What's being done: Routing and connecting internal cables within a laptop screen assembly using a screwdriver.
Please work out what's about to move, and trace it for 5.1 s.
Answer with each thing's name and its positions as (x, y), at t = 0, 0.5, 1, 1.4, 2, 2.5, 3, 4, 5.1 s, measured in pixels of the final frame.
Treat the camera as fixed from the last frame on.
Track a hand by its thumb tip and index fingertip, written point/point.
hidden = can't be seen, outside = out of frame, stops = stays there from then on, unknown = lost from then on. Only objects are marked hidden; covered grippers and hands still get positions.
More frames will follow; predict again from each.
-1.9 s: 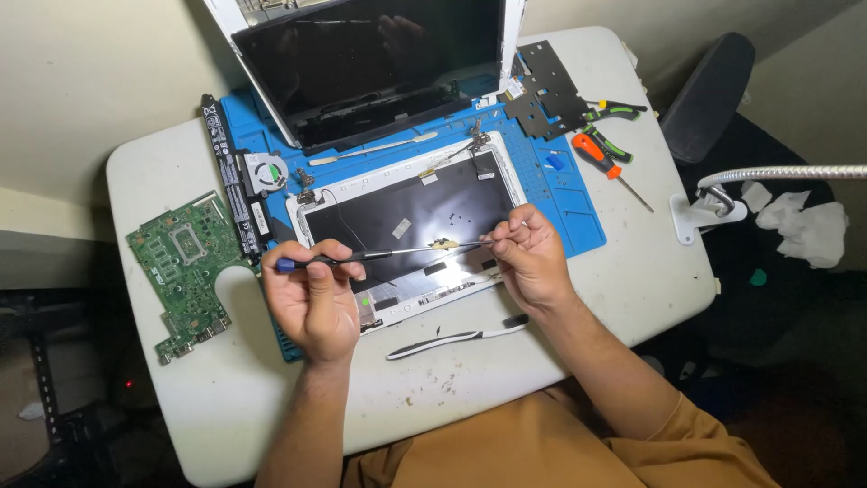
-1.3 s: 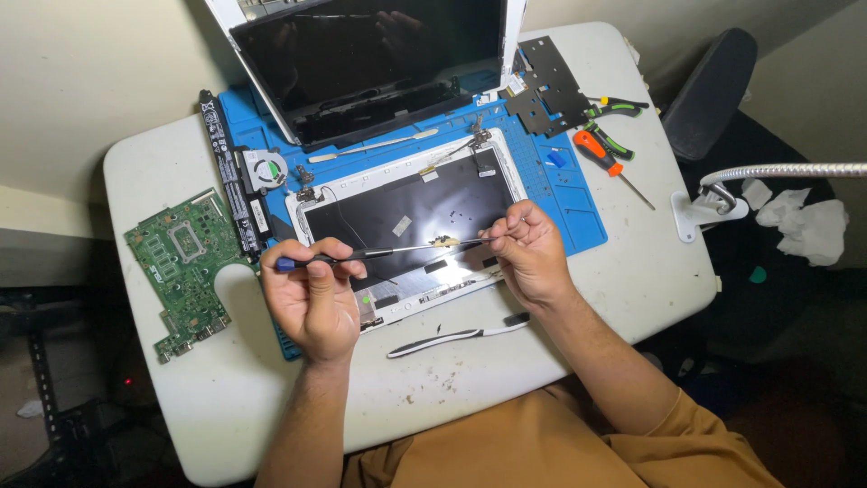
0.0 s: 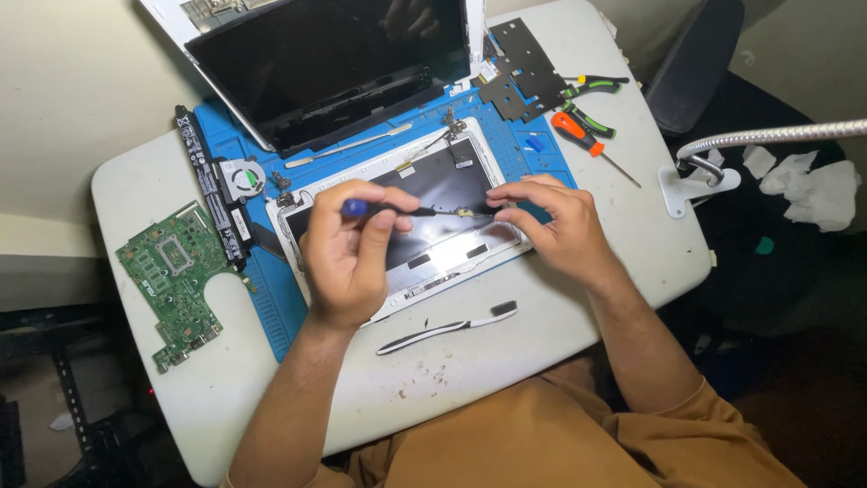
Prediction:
blue-capped precision screwdriver: (413, 211) (525, 182) (532, 178) (533, 177) (559, 189) (568, 200) (583, 215) (567, 220) (558, 205)
left hand: (385, 208)/(380, 199) (532, 160)/(528, 146) (541, 155)/(537, 143) (542, 158)/(540, 141) (567, 192)/(585, 174) (584, 212)/(600, 177) (599, 222)/(637, 203) (587, 212)/(613, 200) (570, 199)/(595, 183)
right hand: (495, 212)/(491, 198) (523, 230)/(531, 211) (529, 223)/(545, 211) (528, 223)/(544, 211) (547, 213)/(549, 210) (533, 211)/(547, 215) (555, 214)/(566, 211) (548, 209)/(552, 202) (553, 206)/(550, 210)

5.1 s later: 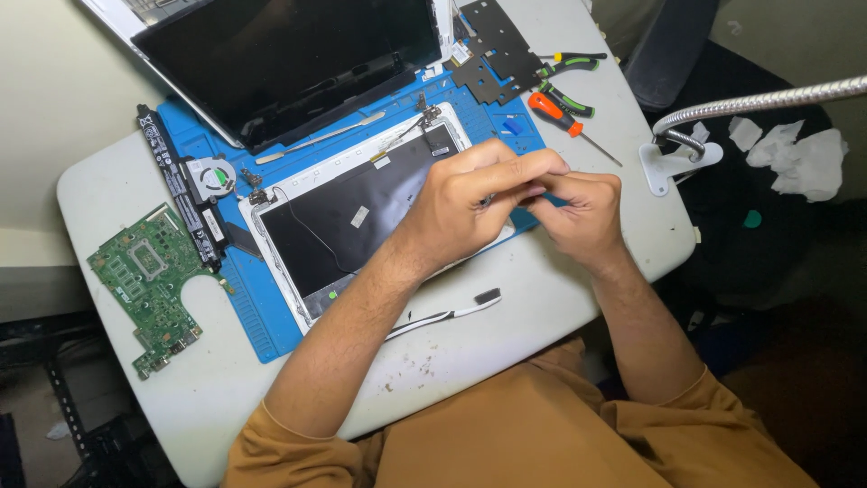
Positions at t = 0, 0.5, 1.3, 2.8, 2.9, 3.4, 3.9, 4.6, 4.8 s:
blue-capped precision screwdriver: (526, 188) (509, 160) (297, 189) (308, 198) (311, 199) (316, 200) (333, 199) (486, 141) (491, 140)
left hand: (538, 182)/(561, 164) (530, 170)/(533, 135) (254, 184)/(208, 169) (268, 193)/(221, 176) (270, 195)/(225, 178) (278, 197)/(235, 182) (297, 199)/(258, 182) (498, 126)/(509, 88) (504, 127)/(514, 90)
right hand: (530, 189)/(527, 193) (549, 166)/(530, 154) (424, 205)/(421, 199) (428, 201)/(434, 198) (430, 203)/(442, 197) (430, 202)/(446, 198) (434, 201)/(446, 191) (486, 188)/(491, 180) (485, 192)/(492, 182)

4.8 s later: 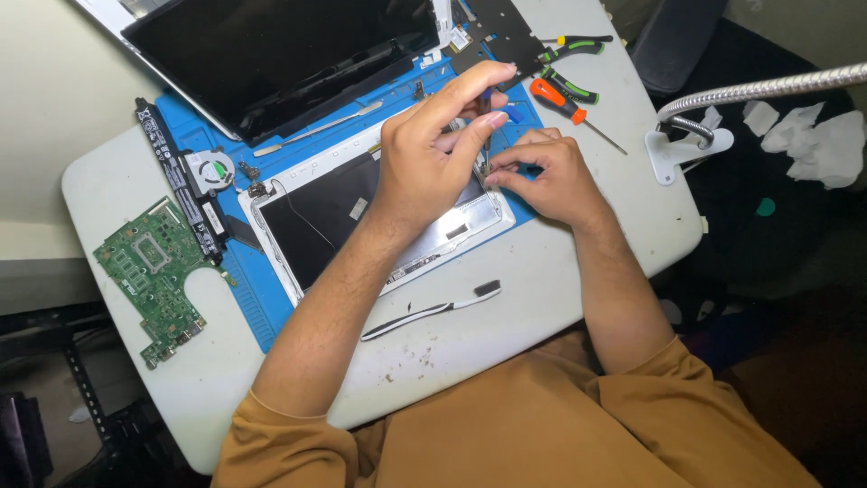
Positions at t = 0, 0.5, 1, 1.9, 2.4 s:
blue-capped precision screwdriver: (485, 127) (492, 133) (493, 136) (512, 161) (506, 163)
left hand: (499, 114)/(507, 74) (505, 118)/(516, 79) (507, 124)/(516, 83) (538, 159)/(558, 128) (535, 162)/(548, 136)
right hand: (484, 180)/(491, 170) (491, 188)/(495, 179) (493, 190)/(496, 181) (511, 177)/(509, 159) (514, 163)/(514, 164)

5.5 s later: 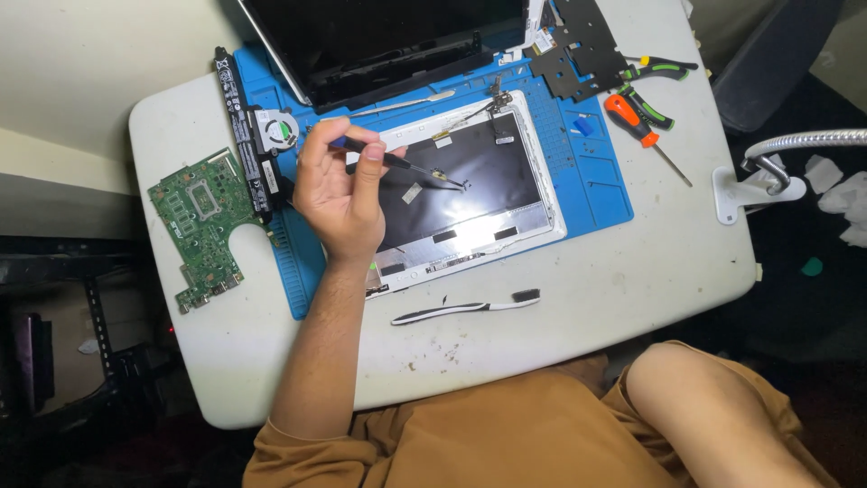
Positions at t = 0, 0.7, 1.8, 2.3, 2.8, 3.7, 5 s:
blue-capped precision screwdriver: (393, 160) (360, 164) (358, 165) (357, 163) (348, 159) (550, 85) (573, 99)
left hand: (371, 144)/(342, 117) (320, 152)/(280, 131) (305, 155)/(264, 140) (303, 153)/(264, 141) (286, 149)/(245, 137) (552, 82)/(566, 45) (574, 95)/(599, 65)
right hand: (834, 408)/outside (455, 187)/(457, 173) (467, 180)/(474, 167) (470, 178)/(476, 165) (464, 181)/(475, 156) (567, 133)/(560, 119) (546, 135)/(546, 135)

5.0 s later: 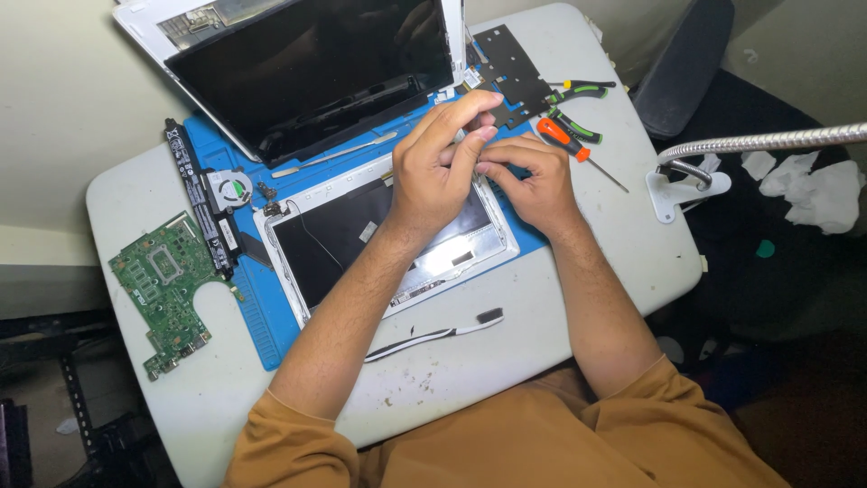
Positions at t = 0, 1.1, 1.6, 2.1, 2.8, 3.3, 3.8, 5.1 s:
blue-capped precision screwdriver: (481, 131) (497, 143) (497, 139) (489, 137) (492, 133) (494, 135) (314, 203) (317, 222)
left hand: (482, 128)/(495, 100) (507, 135)/(538, 109) (516, 157)/(532, 114) (518, 141)/(526, 121) (515, 130)/(526, 120) (502, 134)/(521, 113) (275, 196)/(243, 181) (269, 222)/(237, 210)
right hand: (476, 163)/(476, 163) (484, 155)/(489, 149) (496, 152)/(505, 155) (487, 150)/(500, 156) (490, 140)/(530, 173) (484, 153)/(487, 144) (423, 220)/(419, 211) (423, 217)/(454, 188)

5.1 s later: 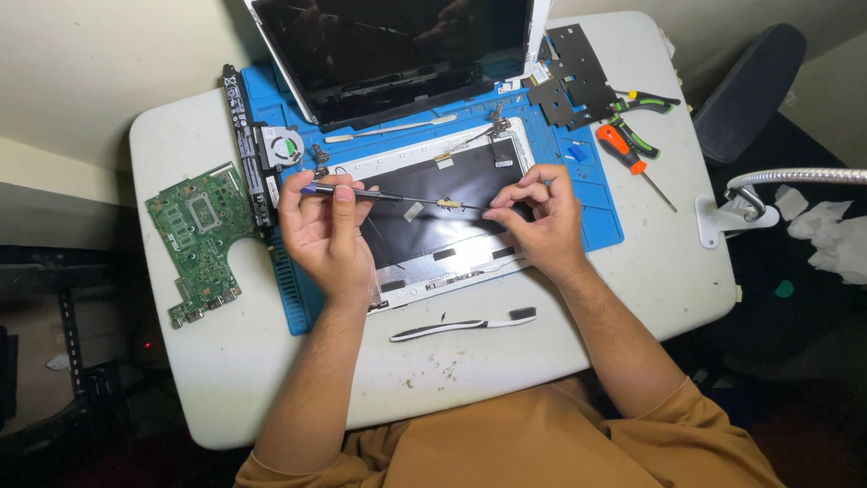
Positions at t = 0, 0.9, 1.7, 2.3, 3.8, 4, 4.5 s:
blue-capped precision screwdriver: (383, 197) (391, 197) (545, 98) (591, 78) (576, 76) stops
left hand: (338, 190)/(306, 172) (350, 193)/(314, 179) (534, 76)/(545, 38) (599, 70)/(636, 40) (585, 67)/(617, 42) (583, 71)/(619, 47) (600, 79)/(627, 43)
right hand: (485, 208)/(522, 183) (495, 207)/(532, 184) (526, 150)/(555, 118) (541, 131)/(540, 120) (537, 121)/(533, 114) (536, 123)/(536, 115) (550, 95)/(558, 85)

